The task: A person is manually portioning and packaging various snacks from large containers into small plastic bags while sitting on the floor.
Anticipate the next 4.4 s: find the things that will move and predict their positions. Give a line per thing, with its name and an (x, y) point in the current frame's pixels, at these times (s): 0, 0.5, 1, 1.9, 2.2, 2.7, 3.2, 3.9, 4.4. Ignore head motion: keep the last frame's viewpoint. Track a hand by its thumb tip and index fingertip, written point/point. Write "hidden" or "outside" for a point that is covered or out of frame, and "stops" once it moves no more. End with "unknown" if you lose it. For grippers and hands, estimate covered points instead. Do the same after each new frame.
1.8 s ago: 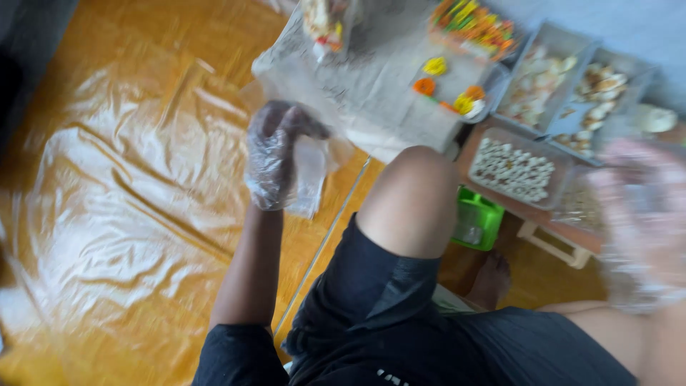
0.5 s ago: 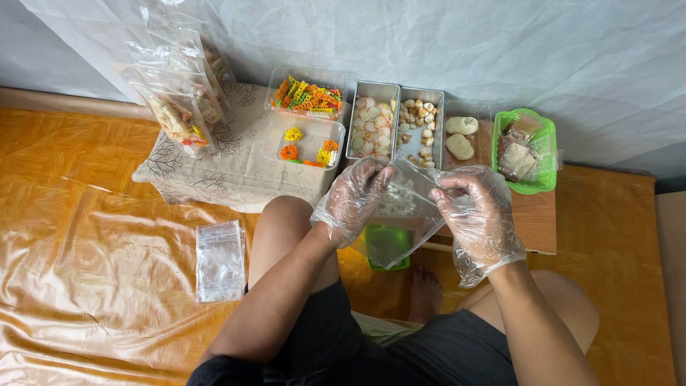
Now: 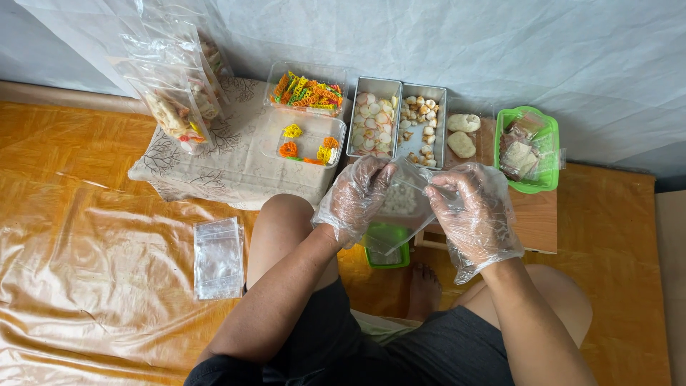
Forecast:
clear plastic zip bag: (399, 208) (397, 211) (398, 213) (392, 215) (392, 215) (394, 211) (391, 213) (392, 214) (386, 217)
left hand: (395, 167)/(389, 175) (400, 175)/(394, 177) (403, 176)/(394, 181) (402, 178)/(397, 179) (402, 176)/(397, 182) (406, 180)/(401, 180) (404, 175)/(400, 176) (412, 183)/(402, 183) (404, 209)/(397, 190)
right hand: (426, 182)/(438, 173) (428, 186)/(432, 164) (428, 190)/(438, 180) (422, 196)/(428, 186) (421, 191)/(424, 179) (418, 193)/(427, 174) (420, 191)/(422, 178) (415, 193)/(423, 184) (407, 213)/(408, 211)

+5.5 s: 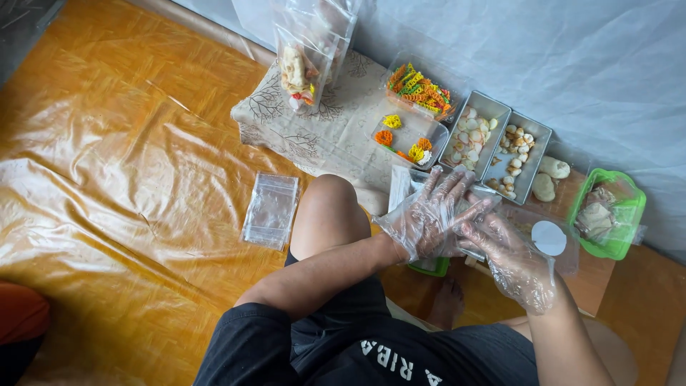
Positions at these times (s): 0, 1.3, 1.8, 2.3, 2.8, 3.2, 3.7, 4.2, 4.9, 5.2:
clear plastic zip bag: (434, 214) (365, 104) (365, 102) (364, 101) (364, 101) (365, 102) (365, 102) (366, 102) (370, 107) (372, 108)
orange lattice snack stick: (405, 157) (405, 157) (405, 157) (405, 157) hidden hidden hidden (395, 157) (424, 100) hidden
left hand: (474, 250)/(489, 198) (370, 104)/(340, 72) (380, 122)/(344, 73) (382, 118)/(342, 68) (380, 120)/(341, 71) (381, 125)/(343, 74) (379, 120)/(339, 71) (381, 119)/(344, 71) (384, 127)/(352, 73) (390, 136)/(355, 74)
right hand: (470, 231)/(463, 201) (403, 138)/(398, 130) (382, 154)/(382, 148) (386, 157)/(387, 148) (378, 152)/(383, 139) (377, 150)/(385, 144) (374, 156)/(384, 137) (388, 158)/(388, 148) (421, 90)/(423, 81) (408, 63)/(415, 55)

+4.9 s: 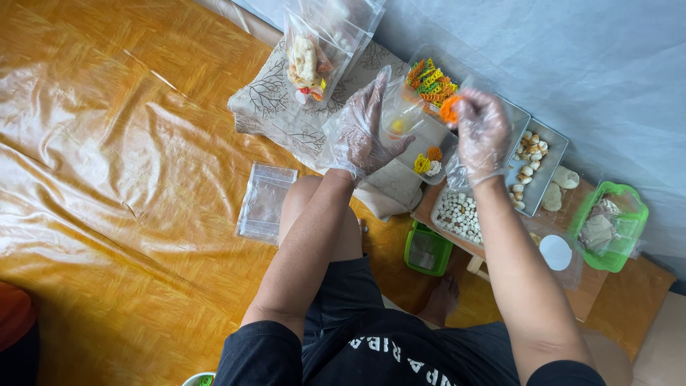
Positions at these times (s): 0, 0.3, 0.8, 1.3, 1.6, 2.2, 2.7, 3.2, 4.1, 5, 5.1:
clear plastic zip bag: (398, 116) (400, 117) (396, 108) (394, 102) (395, 101) (397, 101) (402, 105) (398, 109) (399, 107) (372, 112) (371, 112)
orange lattice snack stick: (451, 108) hidden hidden hidden hidden hidden hidden hidden hidden (376, 149) (375, 148)
left hand: (409, 139)/(384, 76) (416, 149)/(385, 77) (415, 135)/(377, 71) (414, 131)/(373, 64) (418, 127)/(373, 61) (418, 130)/(376, 66) (421, 135)/(381, 69) (411, 133)/(382, 75) (419, 134)/(382, 69) (395, 113)/(347, 58) (396, 114)/(347, 58)
right hand: (458, 104)/(463, 95) (451, 73)/(458, 63) (441, 91)/(428, 80) (437, 93)/(434, 83) (438, 95)/(435, 85) (435, 100)/(435, 89) (437, 106)/(435, 97) (455, 75)/(457, 62) (453, 115)/(446, 110) (438, 98)/(435, 99) (446, 93)/(441, 92)

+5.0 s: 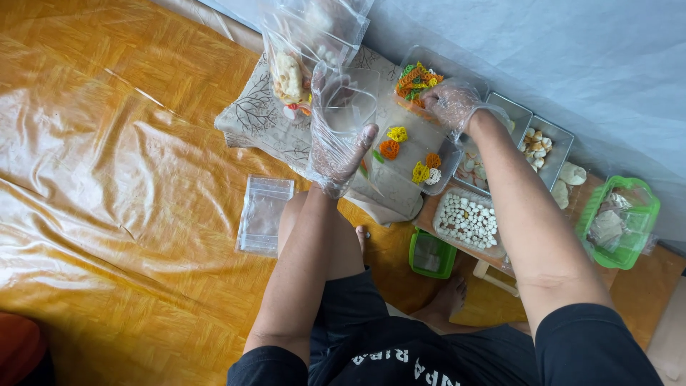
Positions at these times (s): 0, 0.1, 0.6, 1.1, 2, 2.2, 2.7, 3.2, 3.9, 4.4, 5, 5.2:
clear plastic zip bag: (357, 129) (356, 128) (356, 131) (352, 132) (363, 142) (351, 143) (354, 136) (352, 136) (362, 136) stops
orange lattice snack stick: (363, 169) (362, 168) (363, 170) (366, 165) (363, 187) (361, 180) (363, 174) hidden hidden hidden hidden hidden
green lattice snack stick: hidden hidden hidden (362, 152) (369, 172) (362, 157) (363, 157) hidden hidden hidden hidden hidden
left hand: (382, 131)/(327, 72) (383, 131)/(327, 72) (384, 133)/(326, 71) (366, 131)/(319, 71) (368, 145)/(357, 78) (353, 134)/(332, 72) (369, 133)/(338, 71) (372, 136)/(338, 74) (378, 135)/(342, 77) stops
right hand: (428, 99)/(424, 99) (435, 93)/(431, 92) (431, 119)/(432, 105) (445, 102)/(441, 77) (385, 72)/(389, 74) (448, 58)/(447, 49) (461, 111)/(446, 96) (422, 117)/(437, 82) (424, 117)/(429, 85) (454, 92)/(450, 77) (450, 110)/(447, 103) (442, 111)/(440, 99)

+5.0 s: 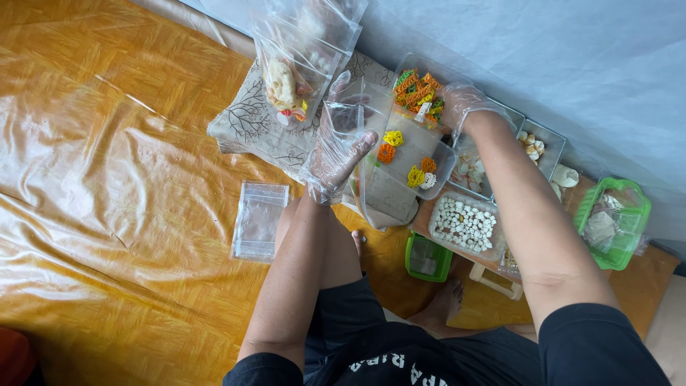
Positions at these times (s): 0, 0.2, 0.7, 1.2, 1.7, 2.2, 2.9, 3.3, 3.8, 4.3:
clear plastic zip bag: (361, 139) (360, 139) (359, 140) (359, 140) (358, 138) (373, 155) (398, 195) (459, 264) (448, 239) (446, 227)
green lattice snack stick: hidden hidden hidden hidden (444, 94) (418, 95) hidden hidden hidden hidden
left hand: (377, 138)/(341, 80) (377, 139)/(341, 80) (375, 138)/(341, 80) (376, 138)/(340, 80) (379, 137)/(342, 78) (402, 168)/(370, 93) (418, 209)/(394, 126) (484, 310)/(472, 220) (468, 275)/(458, 196) (464, 259)/(456, 182)
right hand: (445, 112)/(442, 104) (437, 112)/(435, 100) (442, 113)/(436, 102) (437, 115)/(434, 103) (443, 97)/(446, 93) (423, 107)/(428, 91) (526, 150)/(529, 139) (475, 165)/(487, 149) (460, 133)/(468, 120) (449, 167)/(447, 148)

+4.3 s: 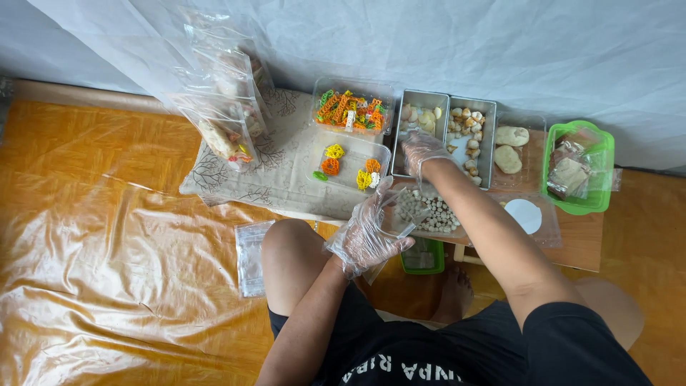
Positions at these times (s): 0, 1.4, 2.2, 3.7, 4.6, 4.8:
handful of pale round crackers: hidden hidden hidden hidden (432, 137) (422, 158)
right hand: (411, 165)/(405, 147) (427, 141)/(434, 132) (400, 214)/(392, 203) (422, 152)/(417, 147) (434, 136)/(438, 121) (423, 156)/(429, 140)

